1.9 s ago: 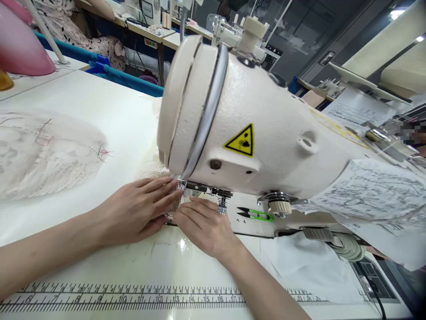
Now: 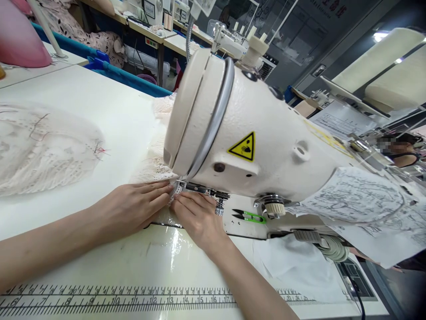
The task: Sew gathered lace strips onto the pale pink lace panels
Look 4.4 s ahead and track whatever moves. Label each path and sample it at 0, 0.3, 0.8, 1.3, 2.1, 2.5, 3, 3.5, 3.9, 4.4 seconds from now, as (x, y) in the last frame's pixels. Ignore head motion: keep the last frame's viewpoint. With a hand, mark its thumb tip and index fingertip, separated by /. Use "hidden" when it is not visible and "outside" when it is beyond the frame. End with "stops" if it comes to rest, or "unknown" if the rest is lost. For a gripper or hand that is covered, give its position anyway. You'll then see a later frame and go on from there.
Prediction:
pale pink lace panel: (155, 173) (154, 172) (153, 172) (156, 169) (156, 166) (157, 163) (156, 160) (158, 167) stops
pale pink lace panel: (44, 149) (44, 149) (44, 149) (44, 149) (44, 149) (44, 149) (44, 149) outside outside hidden
left hand: (160, 204)/(175, 199) (159, 208)/(178, 197) (164, 209)/(179, 196) (168, 203)/(179, 190) (169, 201)/(173, 192) (172, 201)/(174, 189) (173, 202)/(175, 184) (67, 161)/(71, 169) (51, 158)/(53, 171) unknown
right hand: (179, 202)/(172, 205) (176, 205)/(175, 204) (177, 204)/(182, 194) (180, 197)/(184, 190) (179, 202)/(179, 193) (175, 202)/(180, 190) (196, 195)/(195, 193) (196, 195)/(194, 190) stops

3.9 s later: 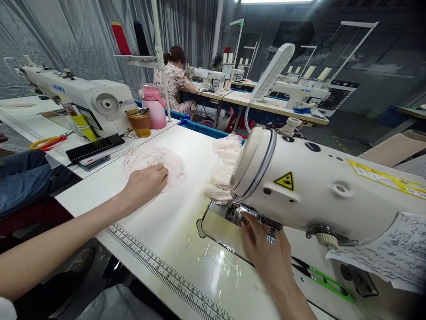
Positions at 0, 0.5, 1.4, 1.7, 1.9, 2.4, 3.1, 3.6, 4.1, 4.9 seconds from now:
pale pink lace panel: (153, 165) (96, 159) (206, 264) (212, 242) (217, 243) (213, 235) (214, 235) (213, 234) (216, 217) (223, 215)
left hand: (167, 175)/(164, 182) (81, 128)/(99, 141) (216, 232)/(219, 224) (217, 220)/(224, 214) (229, 247)/(232, 222) (226, 238)/(234, 219) (227, 236)/(234, 219) (227, 236)/(233, 219) (205, 249)/(212, 262) (225, 232)/(222, 233)
right hand: (249, 222)/(245, 215) (248, 223)/(244, 215) (224, 239)/(228, 230) (242, 229)/(235, 221) (243, 234)/(231, 220) (245, 232)/(235, 222) (246, 231)/(236, 217) (245, 231)/(236, 217) (241, 241)/(228, 237) (236, 234)/(230, 234)

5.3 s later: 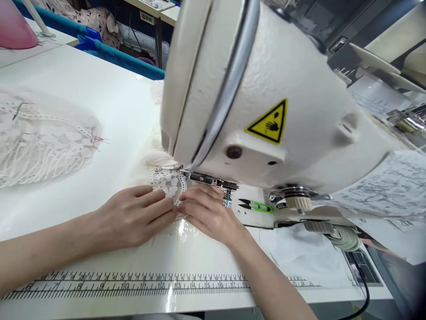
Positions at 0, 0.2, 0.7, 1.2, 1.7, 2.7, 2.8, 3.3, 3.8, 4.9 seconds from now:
pale pink lace panel: (162, 183) (163, 184) (161, 181) (161, 180) (157, 176) (157, 170) stops
left hand: (169, 209)/(172, 213) (170, 207)/(170, 210) (173, 211)/(179, 201) (172, 206)/(182, 199) (162, 200)/(175, 194) (167, 198)/(182, 185) (168, 199)/(183, 186) (173, 196)/(185, 185) (165, 194)/(177, 192) (151, 196)/(178, 184)
right hand: (185, 207)/(179, 209) (187, 204)/(178, 209) (185, 205)/(178, 203) (190, 199)/(183, 200) (181, 198)/(173, 205) (188, 192)/(181, 193) (190, 191)/(183, 191) (193, 185)/(187, 187) (192, 191)/(181, 190) (180, 193)/(172, 201)

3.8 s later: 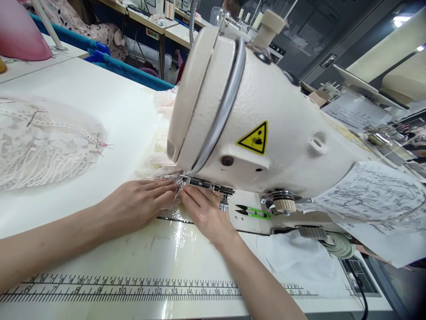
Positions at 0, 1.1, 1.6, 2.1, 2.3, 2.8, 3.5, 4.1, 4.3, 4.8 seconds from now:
pale pink lace panel: (158, 177) (157, 175) (156, 173) (156, 173) (156, 172) (159, 171) (157, 168) (157, 167) stops
left hand: (165, 199)/(176, 197) (151, 201)/(177, 189) (162, 203)/(179, 187) (167, 203)/(179, 188) (169, 204)/(180, 189) (171, 202)/(184, 190) (158, 197)/(180, 193) (160, 197)/(182, 189) (164, 197)/(181, 187) (174, 198)/(179, 187)
right hand: (190, 196)/(179, 195) (179, 198)/(171, 205) (181, 197)/(175, 202) (187, 196)/(179, 199) (189, 195)/(182, 196) (194, 192)/(188, 191) (183, 196)/(176, 198) (183, 196)/(175, 199) (180, 197)/(177, 199) (180, 199)/(182, 194)

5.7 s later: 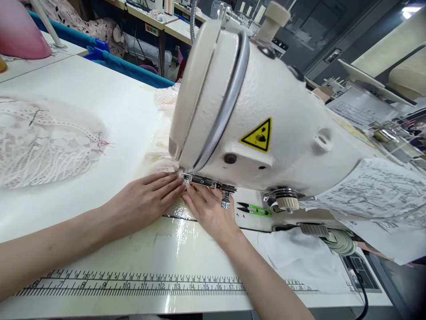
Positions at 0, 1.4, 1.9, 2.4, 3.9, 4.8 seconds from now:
pale pink lace panel: (162, 166) hidden (162, 151) stops
pale pink lace panel: (48, 142) (48, 142) (74, 167) (157, 212) (165, 191) (161, 190)
right hand: (186, 194)/(188, 185) (196, 187)/(200, 195) (193, 189)/(198, 196) (196, 200)/(178, 199) (199, 196)/(185, 190) (192, 208)/(176, 197)

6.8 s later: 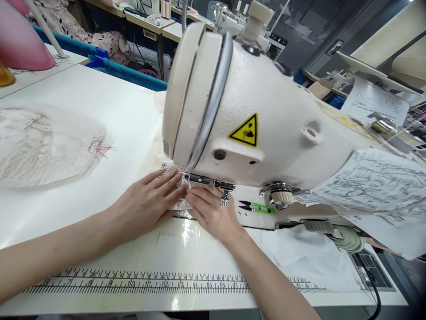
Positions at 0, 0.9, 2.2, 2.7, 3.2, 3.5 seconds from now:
pale pink lace panel: (168, 183) (165, 182) (163, 175) (164, 175) (160, 173) (160, 171)
left hand: (176, 202)/(185, 187) (165, 196)/(181, 188) (166, 201)/(181, 188) (172, 199)/(182, 185) (168, 195)/(179, 195) (164, 190)/(176, 185)
right hand: (194, 196)/(186, 200) (184, 198)/(177, 199) (190, 197)/(181, 196) (194, 191)/(187, 189) (194, 192)/(184, 193) (190, 192)/(181, 194)

